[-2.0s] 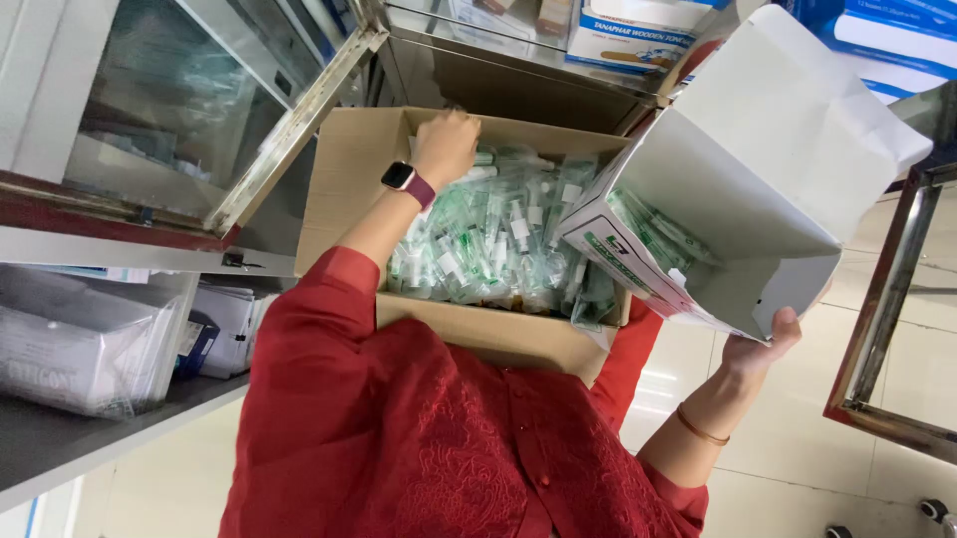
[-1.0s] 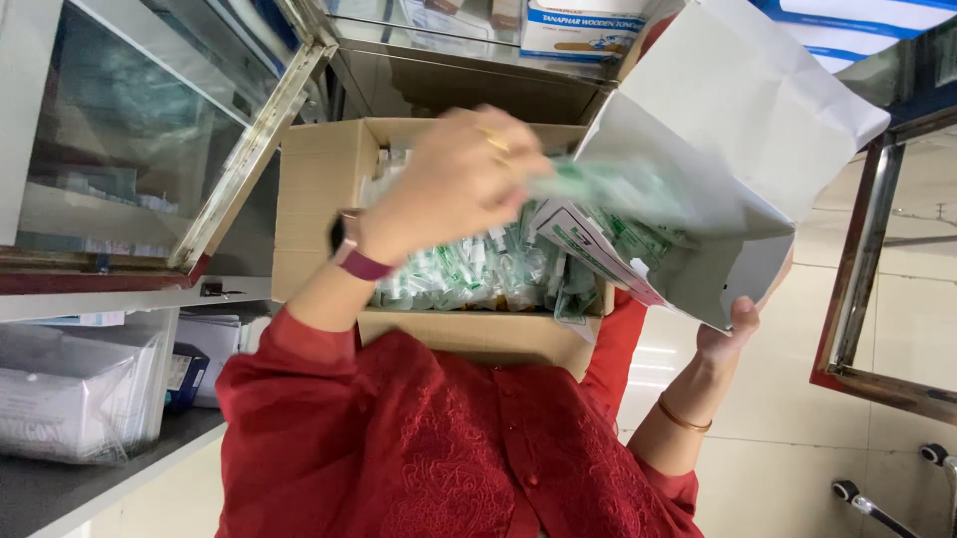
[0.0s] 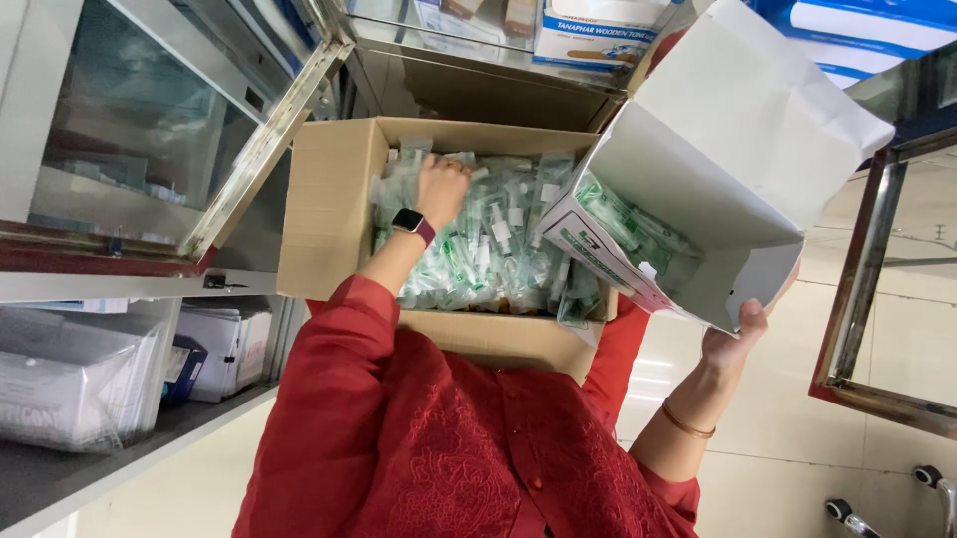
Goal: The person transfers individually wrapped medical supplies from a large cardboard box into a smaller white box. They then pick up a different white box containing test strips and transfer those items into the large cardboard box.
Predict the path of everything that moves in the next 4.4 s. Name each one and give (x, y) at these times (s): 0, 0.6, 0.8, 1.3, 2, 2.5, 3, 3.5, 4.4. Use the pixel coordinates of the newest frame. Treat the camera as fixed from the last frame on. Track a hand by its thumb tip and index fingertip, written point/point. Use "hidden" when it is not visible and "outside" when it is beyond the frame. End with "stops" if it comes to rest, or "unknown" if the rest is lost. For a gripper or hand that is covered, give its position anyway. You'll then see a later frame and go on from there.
left hand: (455, 187)/(465, 178) (634, 216)/(669, 170) (609, 170)/(620, 122) (420, 217)/(434, 209) (465, 173)/(485, 158) (629, 209)/(653, 181) (439, 239)/(455, 236) (603, 172)/(637, 148) (419, 247)/(424, 251)
right hand: (750, 304)/(782, 247) (754, 302)/(781, 251) (753, 301)/(781, 248) (759, 299)/(778, 255) (756, 302)/(776, 254) (750, 300)/(771, 247) (762, 298)/(770, 251) (761, 300)/(758, 249) (764, 297)/(750, 249)

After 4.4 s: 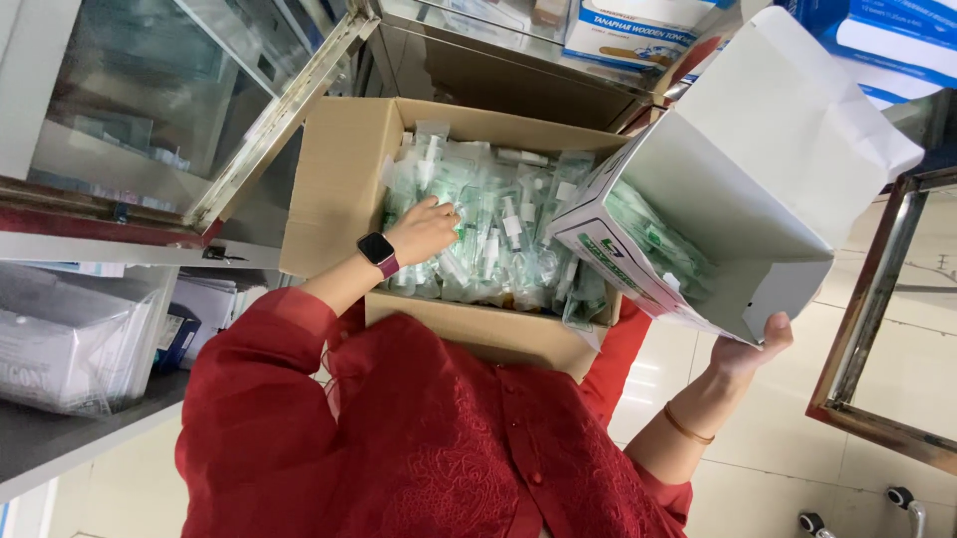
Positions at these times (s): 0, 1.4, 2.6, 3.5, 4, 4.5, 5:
wrapped green syringe: hidden hidden (816, 230) (692, 242) hidden hidden hidden
left hand: (434, 237)/(439, 242) (407, 222)/(415, 224) (741, 234)/(746, 193) (691, 205)/(711, 155) (516, 233)/(527, 223) (532, 256)/(550, 255) (706, 201)/(773, 153)

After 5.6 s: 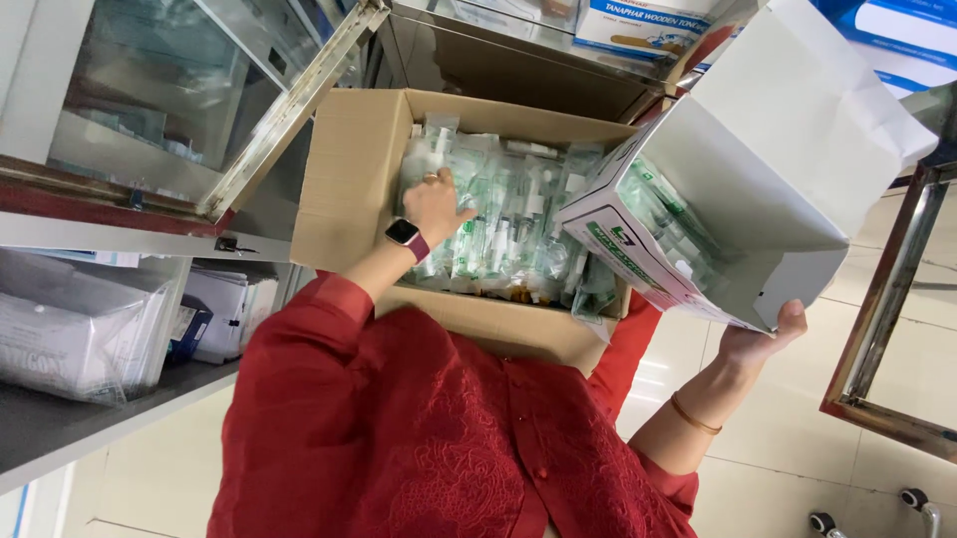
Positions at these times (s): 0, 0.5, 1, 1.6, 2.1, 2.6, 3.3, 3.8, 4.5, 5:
wrapped green syringe: (438, 157) (467, 192) (503, 202) (515, 230) (610, 141) (699, 258) (699, 258) hidden hidden hidden
wrapped green syringe: hidden hidden hidden hidden hidden hidden (568, 177) (682, 227) (682, 227) hidden
left hand: (473, 212)/(442, 177) (469, 177)/(456, 145) (490, 183)/(488, 137) (482, 219)/(503, 209) (568, 136)/(600, 107) (559, 159)/(574, 143) (531, 173)/(560, 156) (651, 184)/(674, 155) (428, 224)/(430, 224) (663, 206)/(676, 187)

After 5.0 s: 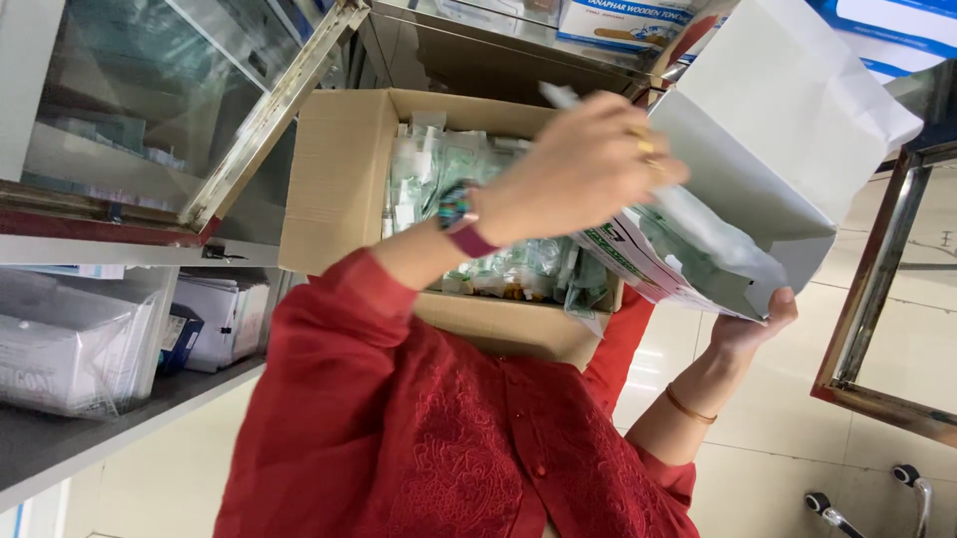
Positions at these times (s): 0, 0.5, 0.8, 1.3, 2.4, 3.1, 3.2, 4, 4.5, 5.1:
wrapped green syringe: hidden hidden hidden hidden hidden (492, 170) (481, 136) hidden hidden hidden
left hand: (661, 197)/(674, 178) (504, 174)/(484, 175) (483, 231)/(457, 193) (492, 144)/(495, 112) (479, 220)/(474, 219) (496, 209)/(481, 212) (488, 179)/(479, 165) (569, 115)/(559, 113) (502, 222)/(488, 205) (684, 211)/(715, 157)

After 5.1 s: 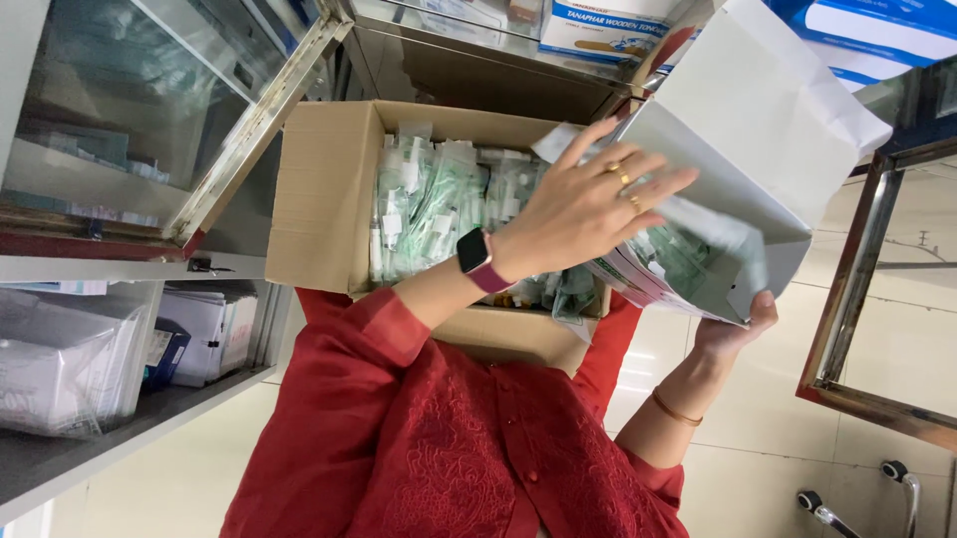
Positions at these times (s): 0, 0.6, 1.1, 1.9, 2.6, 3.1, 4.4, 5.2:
small white box with open lid: (703, 197) (689, 207) (435, 170) (444, 166) stops
left hand: (666, 222)/(693, 169) (622, 129)/(634, 111) (334, 141)/(350, 134) (330, 182)/(334, 165) (362, 236)/(357, 229) (430, 292)/(365, 252) (438, 263)/(407, 230) (437, 262)/(405, 233)
right hand: (769, 296)/(748, 253) (749, 299)/(775, 234) (586, 210)/(602, 189) (550, 223)/(585, 219) (475, 172)/(444, 154) (556, 271)/(597, 271) (584, 201)/(601, 182) (626, 208)/(627, 199)

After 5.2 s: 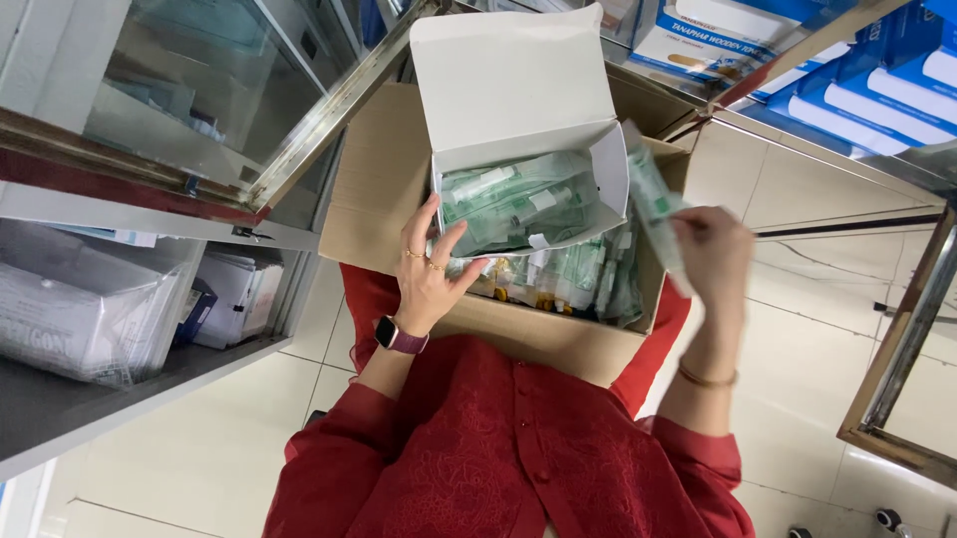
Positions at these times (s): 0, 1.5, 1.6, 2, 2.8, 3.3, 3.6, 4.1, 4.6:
wrapped green syringe: hidden (535, 184) (535, 184) (513, 197) (513, 197) (513, 197) hidden hidden hidden
bunch of wrapped green syringes: hidden hidden hidden hidden hidden (687, 185) (556, 202) (516, 181) (516, 181)
right hand: (677, 224)/(679, 216) (551, 230)/(562, 182) (551, 224)/(556, 187) (545, 193)/(533, 166) (582, 259)/(622, 221) (680, 218)/(706, 191) (562, 237)/(560, 179) (542, 185)/(523, 138) (562, 254)/(605, 231)

